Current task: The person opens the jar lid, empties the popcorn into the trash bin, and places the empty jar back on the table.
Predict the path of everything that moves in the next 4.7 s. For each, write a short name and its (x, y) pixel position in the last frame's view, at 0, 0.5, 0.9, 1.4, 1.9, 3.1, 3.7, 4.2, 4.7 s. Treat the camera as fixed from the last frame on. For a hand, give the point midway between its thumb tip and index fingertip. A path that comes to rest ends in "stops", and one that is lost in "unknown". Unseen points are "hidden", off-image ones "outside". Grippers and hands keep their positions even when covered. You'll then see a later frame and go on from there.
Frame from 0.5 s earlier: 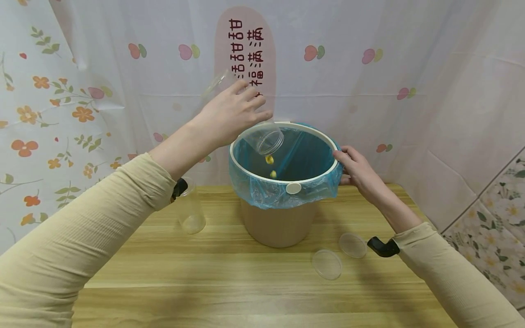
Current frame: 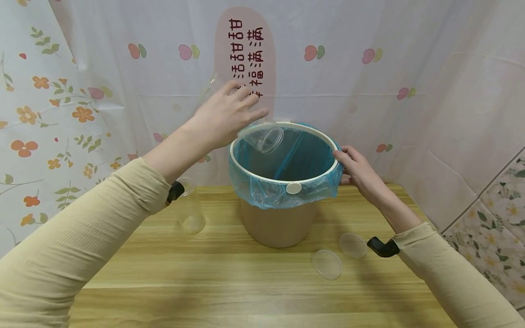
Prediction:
clear plastic jar: (244, 116) (232, 122) (224, 118) (222, 122) (216, 132) (211, 184) (214, 198) (217, 206) (220, 209)
left hand: (254, 115) (247, 121) (237, 114) (231, 117) (224, 130) (215, 178) (218, 193) (219, 201) (221, 203)

